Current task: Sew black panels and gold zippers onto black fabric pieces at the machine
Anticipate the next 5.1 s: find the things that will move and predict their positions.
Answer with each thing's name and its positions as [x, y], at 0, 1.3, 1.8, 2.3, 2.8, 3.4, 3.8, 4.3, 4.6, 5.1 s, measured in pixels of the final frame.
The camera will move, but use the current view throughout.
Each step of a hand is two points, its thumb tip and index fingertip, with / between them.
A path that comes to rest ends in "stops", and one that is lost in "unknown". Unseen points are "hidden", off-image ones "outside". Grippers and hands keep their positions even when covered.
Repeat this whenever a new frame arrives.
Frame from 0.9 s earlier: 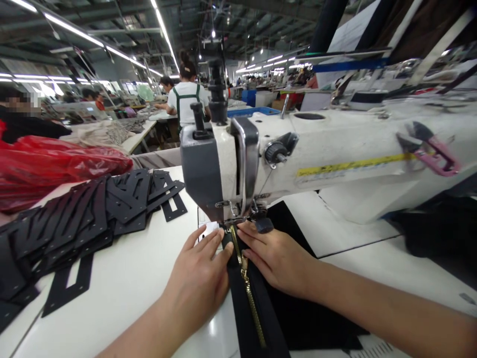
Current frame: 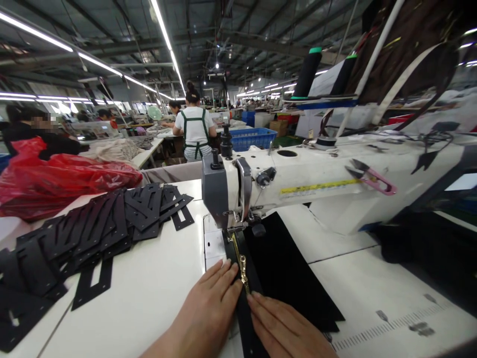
black fabric piece with gold zipper and slotted panel: [276, 278] [267, 274] [271, 271] [264, 261] [256, 255] [252, 258] [252, 257] [257, 248] [257, 241] [256, 235]
left hand: [238, 296]/[248, 284] [242, 304]/[248, 281] [244, 298]/[245, 276] [238, 280]/[241, 265] [234, 259]/[238, 249] [231, 258]/[240, 252] [230, 260]/[235, 250] [232, 273]/[241, 264] [230, 264]/[241, 256] [229, 251]/[239, 247]
right hand: [261, 334]/[244, 320] [263, 295]/[248, 261] [258, 297]/[238, 265] [252, 273]/[236, 249] [245, 254]/[232, 239] [240, 240]/[241, 238] [244, 235]/[244, 238] [246, 286]/[234, 268] [243, 277]/[233, 259] [242, 260]/[229, 245]

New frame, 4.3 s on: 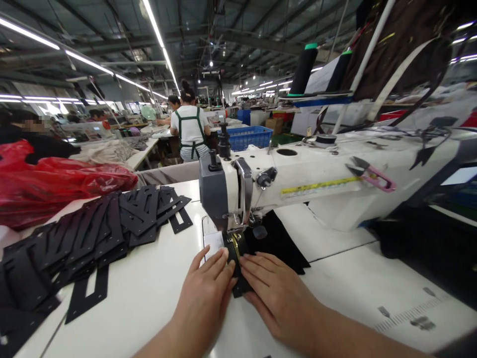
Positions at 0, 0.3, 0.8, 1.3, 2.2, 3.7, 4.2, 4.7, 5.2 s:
black fabric piece with gold zipper and slotted panel: [257, 249] [257, 242] [256, 235] [252, 234] [246, 234] [283, 253] [274, 264] [272, 271] [278, 276]
left hand: [233, 276]/[241, 266] [230, 266]/[242, 258] [229, 253]/[239, 249] [226, 256]/[236, 258] [226, 248]/[233, 251] [227, 259]/[244, 269] [278, 308]/[293, 301] [225, 261]/[231, 252] [225, 255]/[235, 253]
right hand: [247, 289]/[234, 270] [244, 279]/[233, 261] [242, 262]/[228, 247] [249, 251]/[236, 249] [247, 245]/[235, 244] unknown

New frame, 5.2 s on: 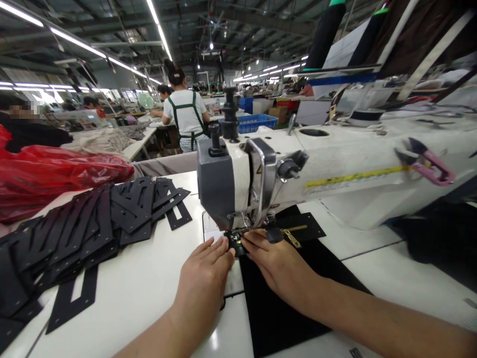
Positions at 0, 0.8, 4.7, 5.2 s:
black fabric piece with gold zipper: hidden hidden [469, 237] outside
right hand: [252, 249]/[237, 245] [249, 245]/[238, 246] outside outside

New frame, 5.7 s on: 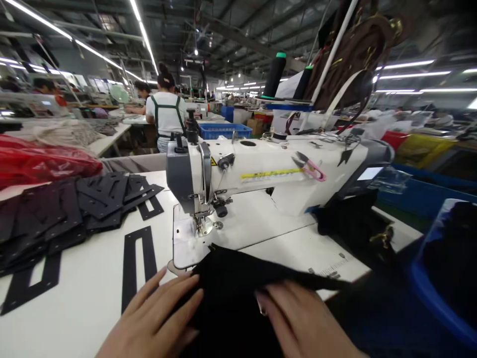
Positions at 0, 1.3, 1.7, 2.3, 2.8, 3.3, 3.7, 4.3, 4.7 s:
black fabric piece with gold zipper: [238, 298] [228, 296] [244, 290] [229, 282] [230, 288] [232, 286] [234, 276] [235, 266] [235, 268]
black slotted panel: [139, 266] [139, 266] [139, 266] [139, 297] [153, 334] [170, 314] [206, 281] [208, 263] [209, 265]
right hand: [265, 299]/[251, 289] [241, 289]/[239, 267] [244, 224]/[249, 227] [217, 291]/[189, 281] [216, 278]/[199, 265] [216, 274]/[200, 253] [220, 269]/[205, 245] [210, 267]/[199, 241] [211, 267]/[201, 240]

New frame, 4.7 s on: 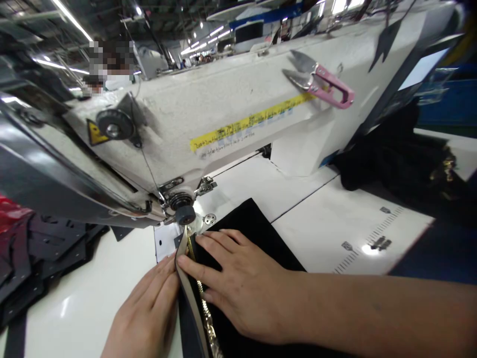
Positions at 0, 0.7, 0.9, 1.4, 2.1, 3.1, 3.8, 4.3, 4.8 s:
black fabric piece with gold zipper: [238, 278] [236, 287] [235, 283] [230, 259] [228, 253] [233, 242] [233, 244] [231, 252] [226, 255]
black slotted panel: [192, 300] [176, 327] [173, 324] [172, 294] [167, 283] [179, 257] [193, 264] [179, 279] [166, 288]
left hand: [173, 304]/[185, 267] [173, 297]/[192, 274] [172, 297]/[192, 276] [172, 270]/[190, 252] [177, 272]/[192, 249] unknown
right hand: [200, 294]/[179, 260] [217, 288]/[182, 269] unknown

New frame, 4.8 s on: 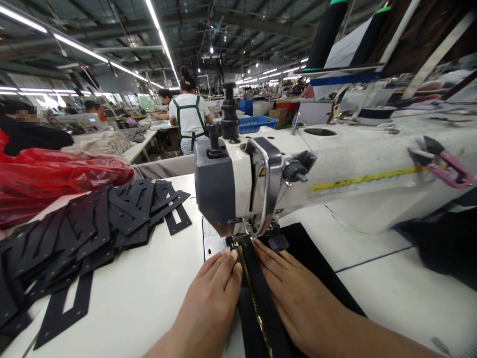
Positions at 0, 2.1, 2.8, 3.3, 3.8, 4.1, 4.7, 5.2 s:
black fabric piece with gold zipper: [291, 288] [312, 310] [305, 284] [290, 266] [286, 256] [277, 257] [281, 261] [279, 260]
black slotted panel: [255, 300] [264, 318] [258, 295] [252, 270] [247, 261] [243, 267] [250, 270] [250, 268]
left hand: [239, 282]/[248, 267] [244, 311]/[254, 292] [246, 289]/[251, 276] [241, 276]/[249, 264] [233, 277]/[250, 262] [225, 295]/[244, 269] [232, 292]/[255, 274] [234, 289]/[255, 271]

